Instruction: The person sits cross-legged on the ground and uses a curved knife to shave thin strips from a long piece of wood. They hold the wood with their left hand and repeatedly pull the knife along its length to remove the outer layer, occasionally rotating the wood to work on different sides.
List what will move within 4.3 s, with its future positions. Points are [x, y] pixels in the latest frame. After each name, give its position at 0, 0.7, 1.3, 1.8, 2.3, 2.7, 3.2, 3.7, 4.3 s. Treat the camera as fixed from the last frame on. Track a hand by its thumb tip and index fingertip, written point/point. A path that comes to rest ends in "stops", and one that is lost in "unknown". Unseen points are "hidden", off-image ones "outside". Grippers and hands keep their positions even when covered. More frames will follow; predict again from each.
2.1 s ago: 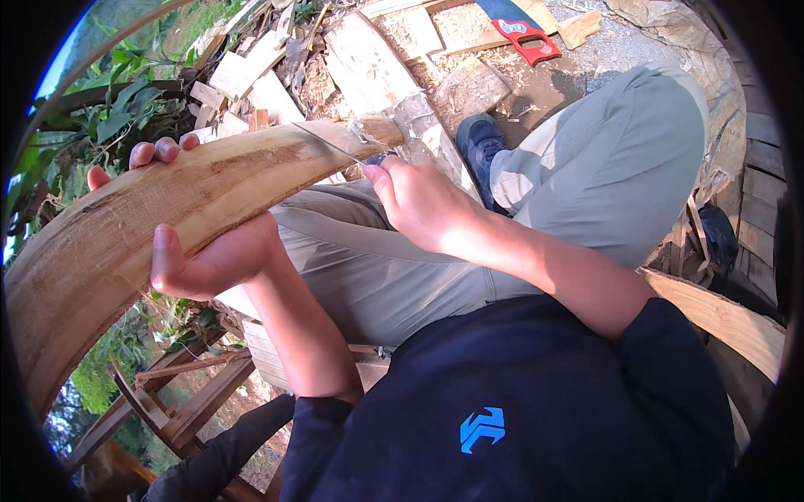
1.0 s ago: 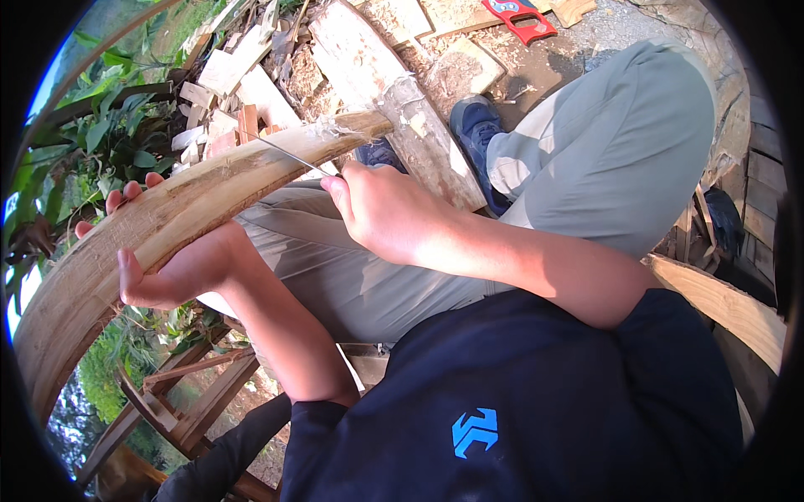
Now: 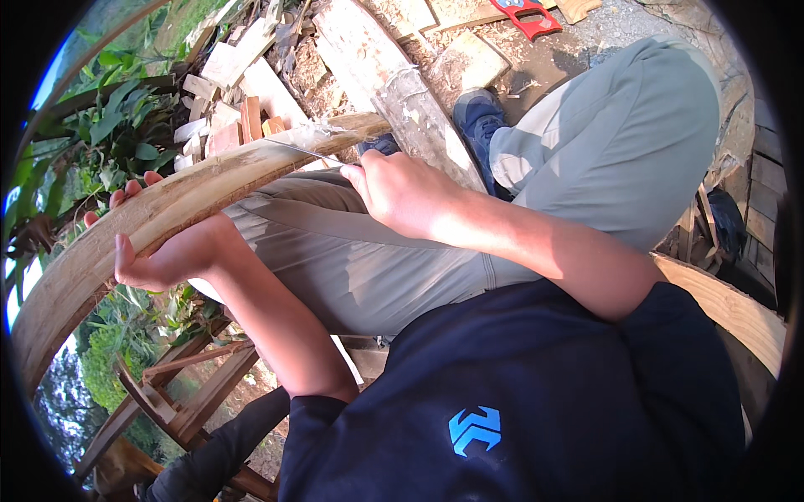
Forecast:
long pale piece of wood: [176, 203] [165, 208] [130, 237] [129, 240] [135, 237] [167, 230] [169, 219] [362, 221] outside
curved knife: [327, 158] [314, 152] [315, 147] [312, 150] [302, 149] [346, 111] [380, 67] [384, 14] hidden
left hand: [118, 244]/[97, 215] [121, 241]/[96, 208] [128, 224]/[95, 203] [144, 219]/[103, 212] [135, 218]/[106, 213] [131, 239]/[107, 226] [144, 238]/[111, 221] [311, 185]/[268, 157] [239, 96]/[232, 47]
right hand: [337, 183]/[368, 195] [359, 178]/[337, 149] [362, 175]/[329, 141] [362, 176]/[318, 139] [362, 180]/[316, 144] [357, 128]/[347, 95] [364, 64]/[380, 77] [363, 21]/[370, 31] unknown

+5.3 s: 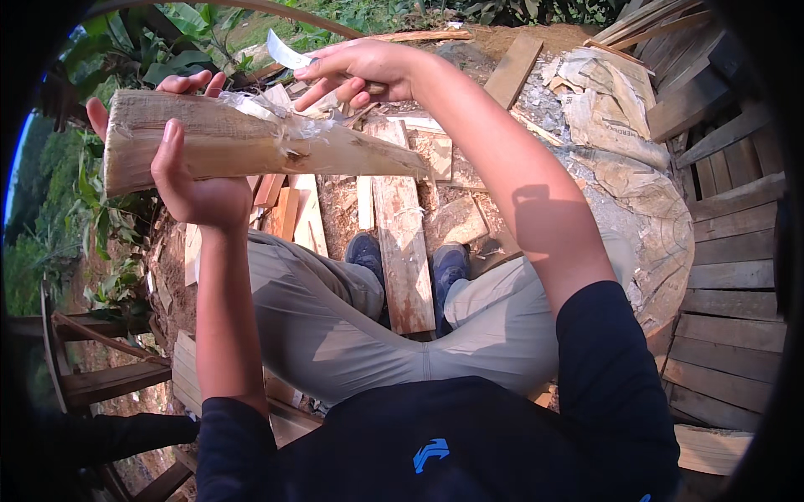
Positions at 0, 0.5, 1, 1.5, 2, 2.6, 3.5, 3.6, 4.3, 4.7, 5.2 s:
long pale piece of wood: [258, 138] [260, 197] [299, 275] [299, 262] [303, 261] [305, 256] [305, 268] [299, 267] [300, 258] stops
curved knife: [306, 63] [382, 191] [340, 267] [334, 253] [337, 247] [350, 234] [344, 256] [338, 257] [350, 253] [345, 249] [342, 245]
left hand: [167, 131]/[112, 104] [160, 234]/[128, 179] [257, 334]/[191, 306] [250, 325]/[192, 296] [255, 327]/[193, 299] [248, 327]/[191, 297] [257, 324]/[195, 300] [254, 325]/[193, 301] [256, 314]/[197, 291] [255, 312]/[193, 281] [252, 314]/[190, 278]
right hand: [300, 76]/[305, 80] [410, 204]/[416, 222] [360, 281]/[382, 293] [351, 274]/[377, 279] [353, 261]/[378, 264] [356, 254]/[380, 260] [363, 276]/[386, 275] [363, 280]/[380, 278] [374, 274]/[391, 279] [364, 272]/[386, 276] [356, 266]/[377, 268]

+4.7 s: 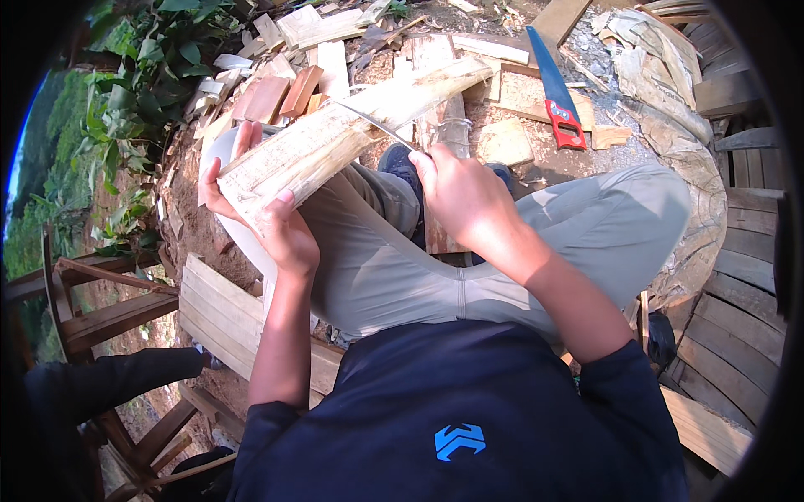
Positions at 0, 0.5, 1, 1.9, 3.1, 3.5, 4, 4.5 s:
long pale piece of wood: [344, 129] [344, 130] [344, 133] [321, 144] [322, 150] [325, 148] [328, 141] [332, 139]
curved knife: [396, 137] [393, 132] [423, 117] [379, 122] [381, 126] [378, 127] [410, 109] [409, 108]
right hand: [417, 162]/[439, 173] [409, 154]/[430, 163] [420, 147]/[439, 155] [394, 144]/[420, 150] [407, 133]/[431, 141] [398, 143]/[426, 145] [418, 132]/[442, 137] [425, 119]/[447, 130]

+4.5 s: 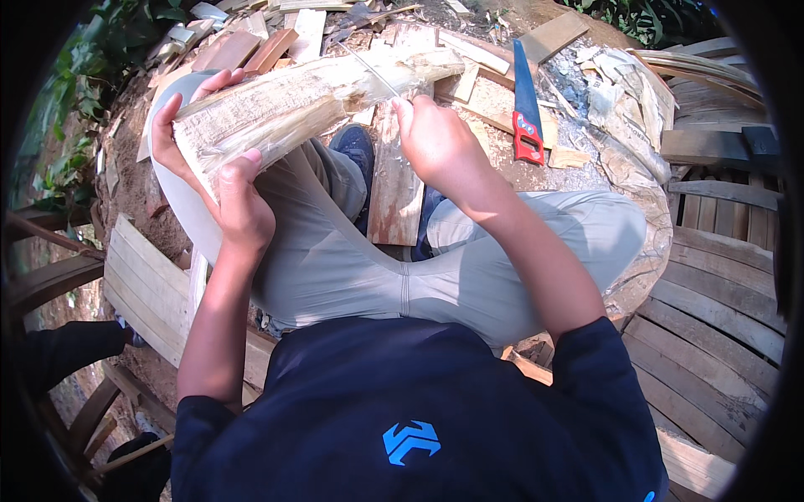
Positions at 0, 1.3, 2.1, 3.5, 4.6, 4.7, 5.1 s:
long pale piece of wood: [309, 95] outside [469, 14] [386, 178] [365, 204] [370, 194] [380, 196]
curved knife: [387, 85] outside outside [473, 97] [462, 116] [465, 134] [443, 181]
right hand: [402, 100]/[419, 116] [446, 26]/[471, 9] outside [485, 93]/[515, 112] [478, 124]/[489, 127] [478, 142]/[494, 149] [453, 195]/[472, 207]

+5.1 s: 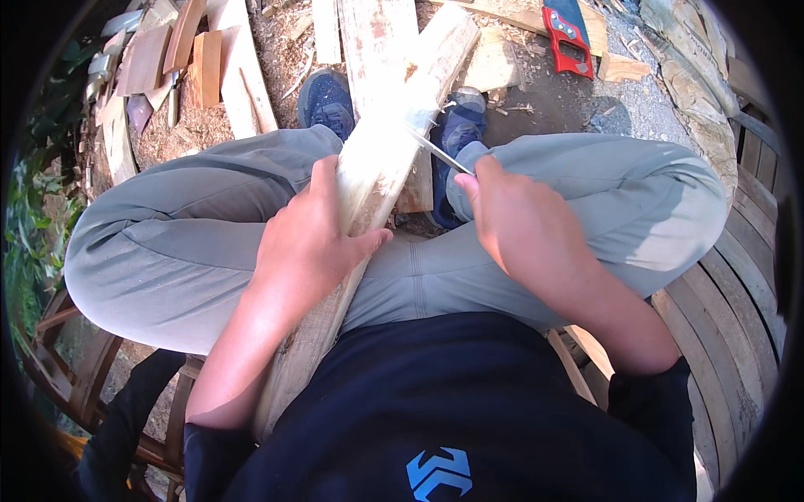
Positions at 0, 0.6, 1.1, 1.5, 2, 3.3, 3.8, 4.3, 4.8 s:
curved knife: [450, 162] [452, 162] [456, 124] [456, 139] [457, 124] [449, 118] [452, 120] [448, 113] [455, 151]
right hand: [467, 187]/[496, 197] [472, 186]/[499, 188] [488, 127]/[513, 118] [487, 156]/[507, 147] [486, 127]/[513, 116] [487, 114]/[520, 103] [482, 126]/[502, 113] [479, 108]/[513, 95] [466, 173]/[482, 160]

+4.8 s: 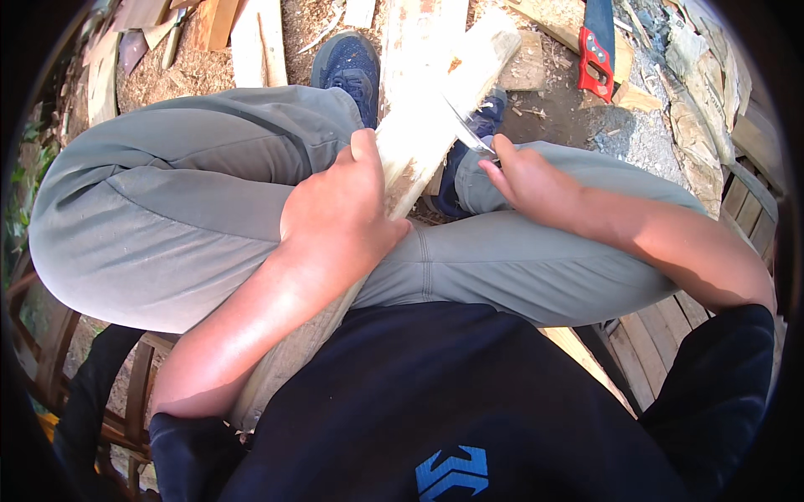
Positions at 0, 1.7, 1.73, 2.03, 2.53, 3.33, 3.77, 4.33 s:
long pale piece of wood: [394, 191] [393, 180] [394, 176] [397, 146] hidden hidden [632, 16] [378, 136]
curved knife: [476, 143] [548, 33] [568, 11] outside hidden hidden hidden outside
left hand: [388, 221]/[359, 163] [405, 222]/[372, 138] [405, 222]/[373, 136] [401, 212]/[361, 110] unknown
right hand: [484, 167]/[501, 157] [563, 79]/[576, 82] [576, 59]/[587, 61] [608, 11]/[619, 4] unknown

